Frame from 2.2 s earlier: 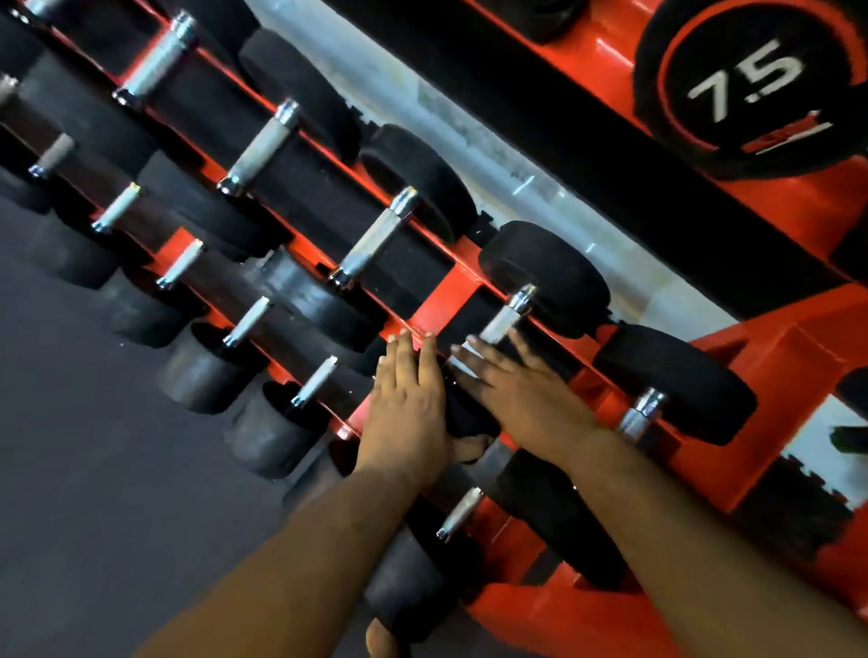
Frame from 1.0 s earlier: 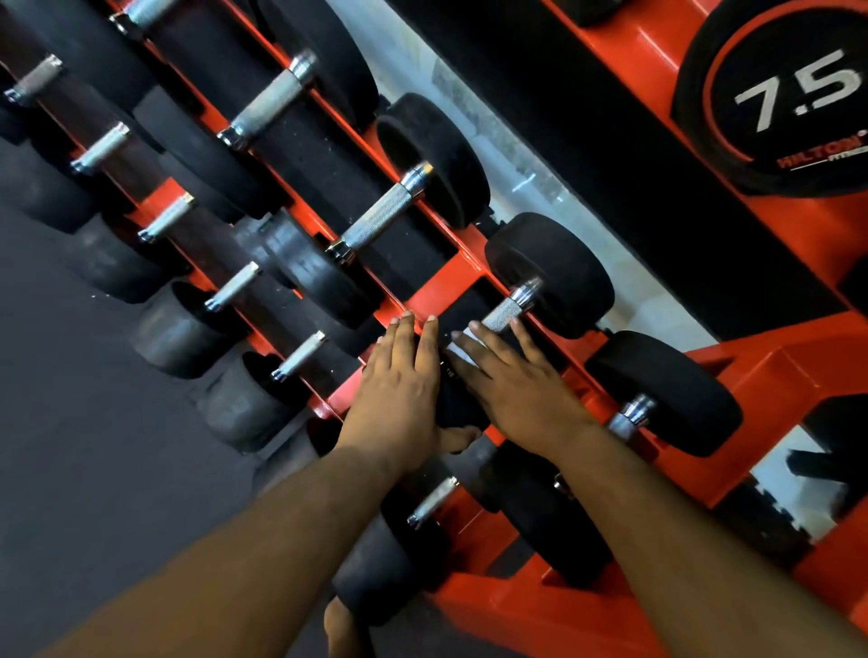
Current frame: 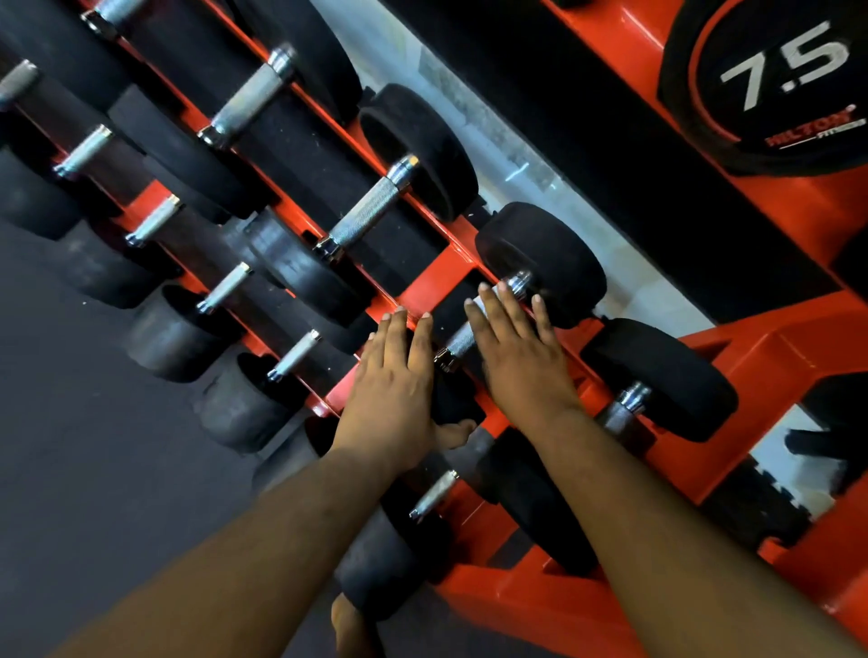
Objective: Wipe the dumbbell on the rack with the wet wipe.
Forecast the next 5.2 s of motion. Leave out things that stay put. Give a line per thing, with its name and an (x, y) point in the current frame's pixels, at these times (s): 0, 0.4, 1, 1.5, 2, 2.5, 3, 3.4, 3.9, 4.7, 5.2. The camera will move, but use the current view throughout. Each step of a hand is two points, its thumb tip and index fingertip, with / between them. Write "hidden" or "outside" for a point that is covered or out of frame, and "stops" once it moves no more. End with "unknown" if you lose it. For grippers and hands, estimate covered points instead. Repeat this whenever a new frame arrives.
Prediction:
white wet wipe: (483, 304) (468, 327) (470, 354) (502, 318) (499, 335) (510, 322) (483, 306) (486, 340) (462, 363) (471, 310) (467, 333)
right hand: (495, 347)/(477, 295) (476, 394)/(462, 326) (481, 377)/(462, 356) (499, 313)/(495, 299) (491, 319)/(487, 310) (503, 297)/(495, 292) (494, 291)/(483, 292) (483, 317)/(471, 315) (448, 336)/(457, 341) (478, 353)/(463, 313) (469, 401)/(456, 338)

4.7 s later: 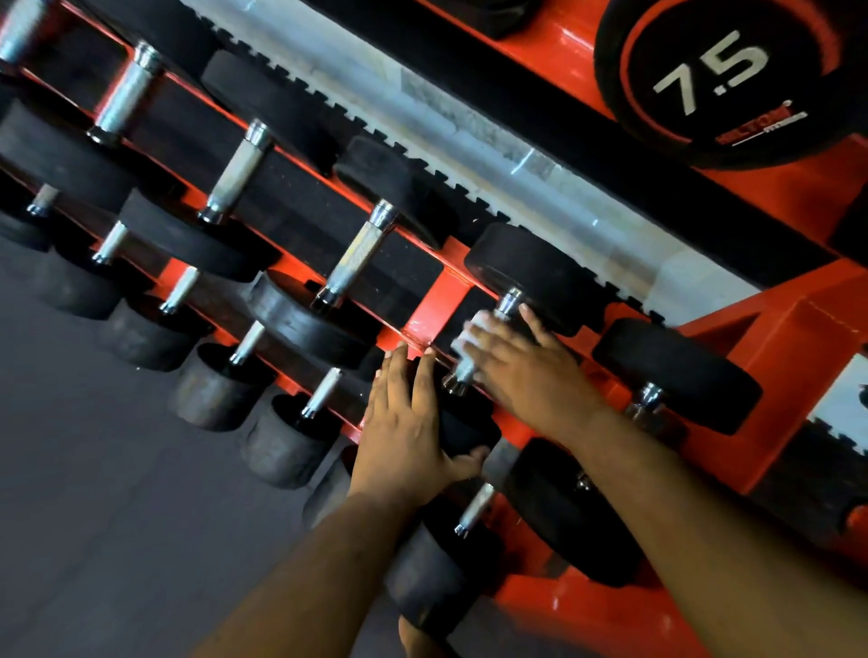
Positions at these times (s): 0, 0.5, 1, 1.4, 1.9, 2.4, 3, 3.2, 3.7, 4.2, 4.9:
white wet wipe: (472, 332) (472, 355) (466, 369) (353, 301) (334, 261) (328, 280) (331, 280) (332, 280) (335, 284) (337, 271) (352, 291)
left hand: (487, 449)/(422, 353) (485, 450)/(424, 351) (483, 446)/(420, 342) (341, 350)/(285, 280) (344, 335)/(268, 247) (336, 335)/(268, 240) (338, 338)/(275, 241) stops
right hand: (485, 374)/(464, 337) (485, 421)/(461, 362) (477, 414)/(455, 382) (369, 300)/(351, 286) (357, 290)/(328, 250) (355, 320)/(323, 284) (332, 294)/(326, 277) (344, 308)/(327, 284) (335, 293)/(332, 271) (363, 305)/(335, 254) (368, 316)/(345, 300)

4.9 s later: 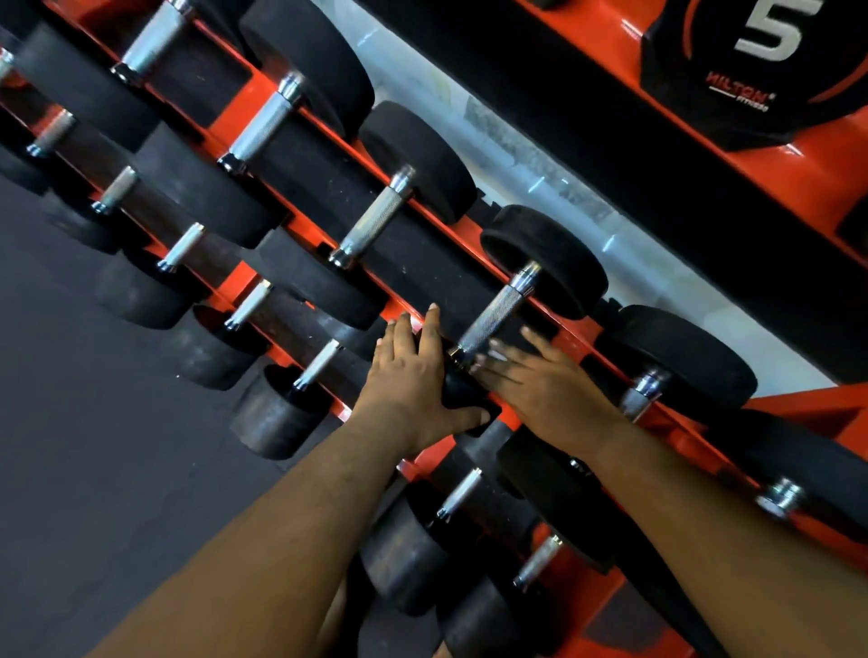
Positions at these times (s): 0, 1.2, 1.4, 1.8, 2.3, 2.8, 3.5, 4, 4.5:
white wet wipe: (490, 357) (516, 315) (492, 299) (488, 301) (495, 338) (493, 301) (500, 332) (468, 333) (483, 357)
right hand: (509, 386)/(477, 364) (509, 284)/(499, 291) (495, 279)/(490, 285) (494, 284)/(485, 292) (491, 308)/(478, 311) (505, 290)/(495, 296) (494, 316)/(487, 315) (471, 312)/(460, 327) (460, 332)/(465, 351)

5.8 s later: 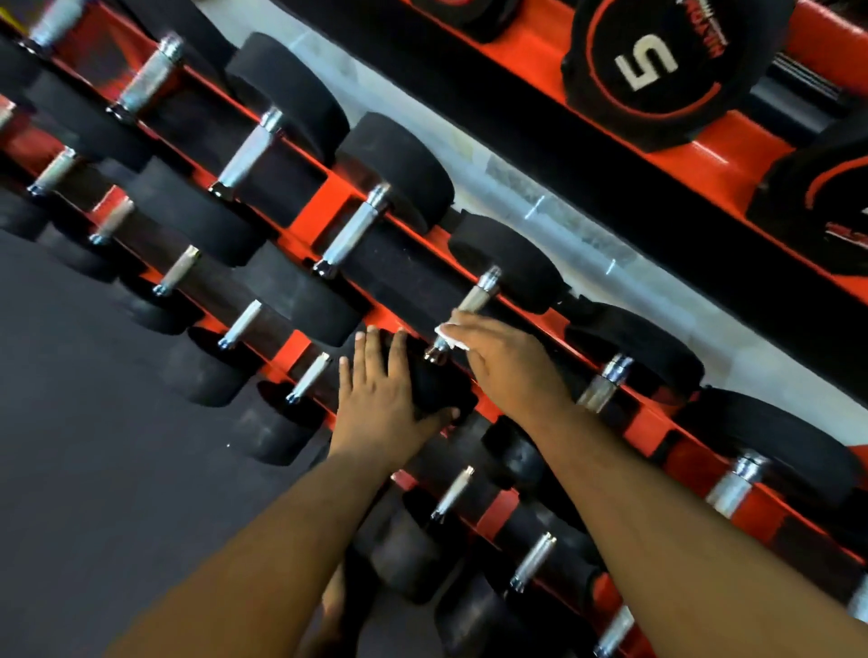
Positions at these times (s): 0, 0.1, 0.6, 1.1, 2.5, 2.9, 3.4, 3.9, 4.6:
white wet wipe: (450, 336) (438, 327) (440, 342) (453, 317) (440, 346) (444, 340) hidden hidden (498, 344)
left hand: (457, 405)/(396, 324) (458, 409)/(397, 318) (459, 404)/(400, 309) (462, 406)/(393, 308) (459, 412)/(402, 307) stops
right hand: (472, 345)/(443, 326) (460, 344)/(431, 329) (478, 374)/(437, 340) (465, 344)/(447, 316) (462, 364)/(436, 342) (453, 361)/(439, 338) (438, 343)/(442, 330) (453, 355)/(459, 314) (502, 334)/(492, 322)

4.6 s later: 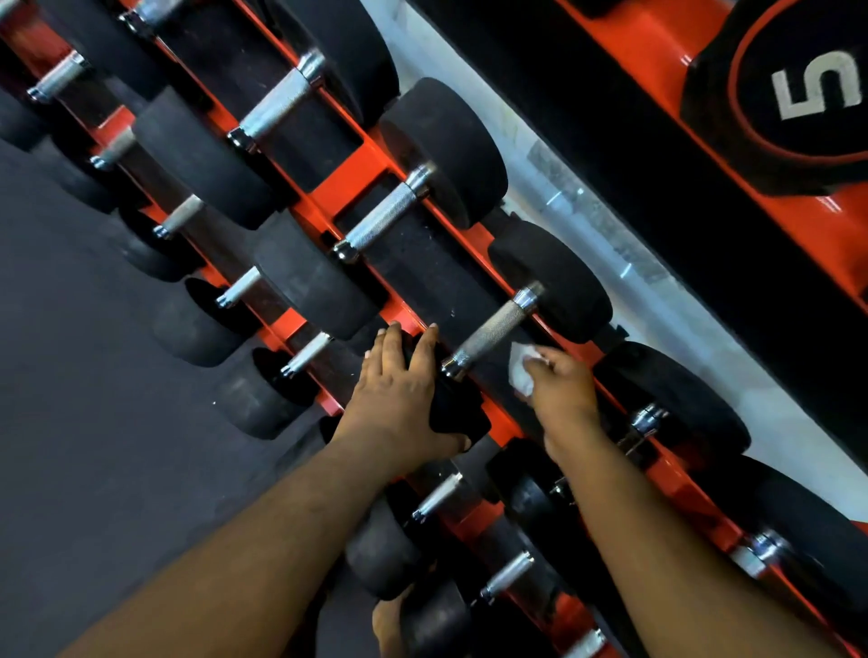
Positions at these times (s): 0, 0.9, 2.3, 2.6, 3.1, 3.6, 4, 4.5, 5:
white wet wipe: (522, 368) (504, 327) (481, 371) (531, 332) (460, 343) (499, 306) (452, 354) (408, 280) (350, 241)
left hand: (470, 442)/(430, 315) (468, 441)/(428, 314) (469, 441)/(426, 314) (472, 441)/(425, 315) (470, 437)/(428, 317) (466, 435)/(430, 315) (466, 440)/(432, 319) (368, 339)/(341, 254) (348, 285)/(297, 190)
right hand: (528, 357)/(520, 341) (506, 291)/(498, 298) (464, 364)/(458, 360) (535, 341)/(527, 322) (492, 380)/(453, 336) (513, 357)/(499, 299) (477, 382)/(455, 362) (433, 281)/(408, 269) (381, 283)/(350, 246)

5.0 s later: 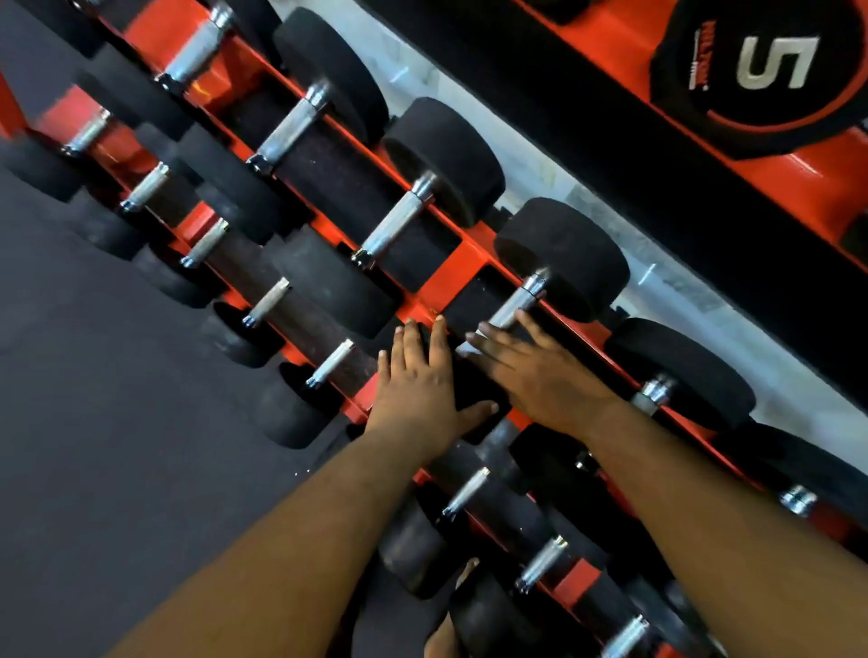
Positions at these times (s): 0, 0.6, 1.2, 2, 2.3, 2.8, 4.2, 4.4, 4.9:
white wet wipe: (473, 345) hidden hidden (493, 317) hidden hidden (535, 337) (533, 317) (528, 310)
right hand: (508, 383)/(474, 350) (480, 360)/(462, 335) (500, 367)/(475, 334) (507, 345)/(505, 297) (514, 312)/(502, 311) (518, 330)/(497, 313) (539, 328)/(539, 319) (523, 290)/(518, 289) (511, 271)/(508, 274)

